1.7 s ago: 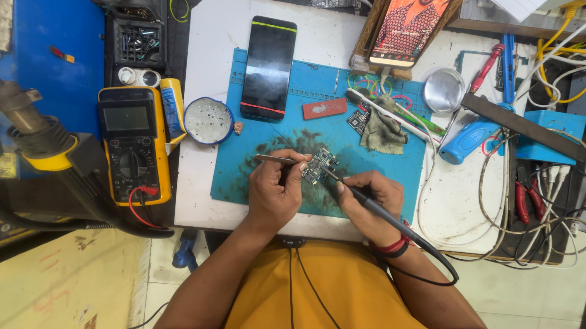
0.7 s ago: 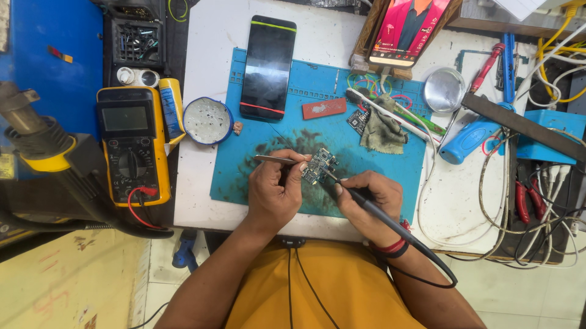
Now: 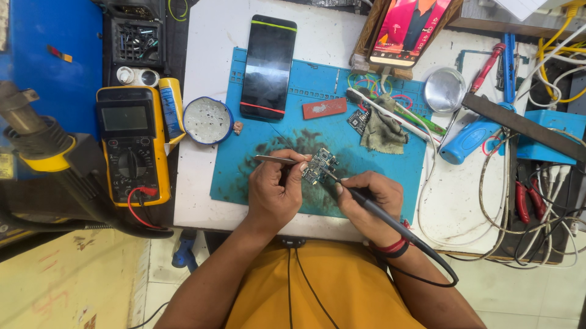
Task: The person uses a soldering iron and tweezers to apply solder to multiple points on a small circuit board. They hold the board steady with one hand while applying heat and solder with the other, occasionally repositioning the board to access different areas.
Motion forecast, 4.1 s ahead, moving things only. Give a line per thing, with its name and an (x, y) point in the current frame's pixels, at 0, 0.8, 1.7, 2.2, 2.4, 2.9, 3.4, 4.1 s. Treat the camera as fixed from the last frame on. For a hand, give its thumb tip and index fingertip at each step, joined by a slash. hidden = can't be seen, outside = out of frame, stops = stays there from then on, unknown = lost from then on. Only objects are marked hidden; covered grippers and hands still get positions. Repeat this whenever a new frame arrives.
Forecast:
black soldering iron: (374, 207) (374, 207) (374, 207) (374, 207) (377, 197) stops
right hand: (342, 186)/(346, 183) (341, 185)/(346, 183) (341, 186)/(347, 184) (343, 184)/(348, 182) (349, 177)/(359, 168) (344, 179)/(350, 173) stops

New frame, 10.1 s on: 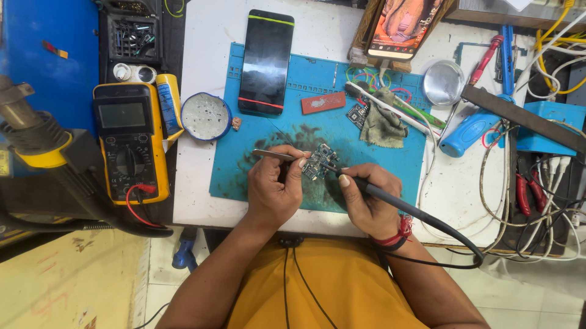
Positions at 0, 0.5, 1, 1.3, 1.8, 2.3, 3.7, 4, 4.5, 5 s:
black soldering iron: (376, 191) (377, 190) (402, 178) (412, 189) (369, 199) (339, 176) (383, 171) (385, 178) (380, 181) (380, 182)
metal tweezers: (277, 155) (278, 152) (278, 142) (274, 140) (261, 149) (256, 170) (265, 167) (267, 169) (276, 172) (276, 170)
left hand: (303, 159)/(300, 154) (302, 156)/(299, 152) (300, 147)/(297, 141) (297, 144)/(294, 138) (286, 150)/(282, 140) (277, 170)/(271, 158) (293, 165)/(289, 162) (295, 165)/(291, 161) (301, 167)/(297, 165) (302, 167)/(297, 164)
right hand: (342, 176)/(348, 172) (343, 175)/(348, 173) (373, 157)/(374, 156) (381, 167)/(386, 169) (345, 180)/(342, 168) (314, 174)/(313, 148) (343, 169)/(346, 163) (343, 172)/(351, 168) stops

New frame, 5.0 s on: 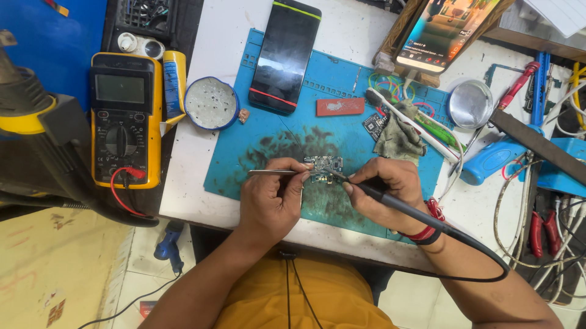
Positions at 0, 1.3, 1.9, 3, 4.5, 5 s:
black soldering iron: (386, 199) (365, 202) (360, 185) (398, 188) (385, 200) (386, 199)
metal tweezers: (277, 172) (265, 166) (262, 140) (313, 92) (322, 105) (321, 105)
small circuit board: (323, 170) (319, 164) (327, 154) (327, 151) (324, 162) (325, 163)
left hand: (306, 172)/(301, 168) (295, 166)/(289, 156) (293, 146)/(287, 135) (326, 118)/(324, 108) (329, 133)/(326, 127) (327, 133)/(326, 128)
right hand: (349, 188)/(359, 184) (331, 185)/(336, 166) (334, 175)/(340, 147) (368, 174)/(374, 170) (352, 190)/(359, 184) (351, 189)/(359, 184)

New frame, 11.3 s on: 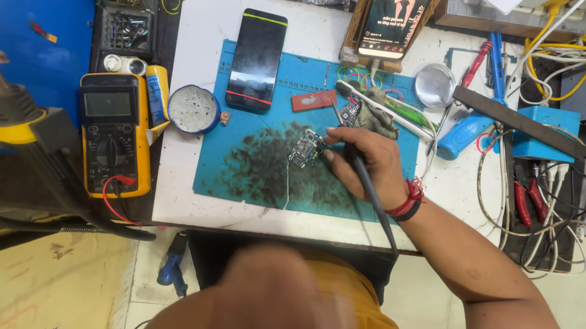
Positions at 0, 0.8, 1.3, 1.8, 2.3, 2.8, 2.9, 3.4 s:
black soldering iron: (363, 175) (369, 177) (371, 189) stops
left hand: (331, 291)/(351, 275) (293, 161)/(292, 155) (293, 164)/(292, 161) stops
right hand: (329, 155)/(330, 132) (338, 161)/(343, 142) (336, 179)/(345, 175) (336, 182)/(344, 178) (336, 182)/(343, 178) (336, 181)/(344, 177) stops

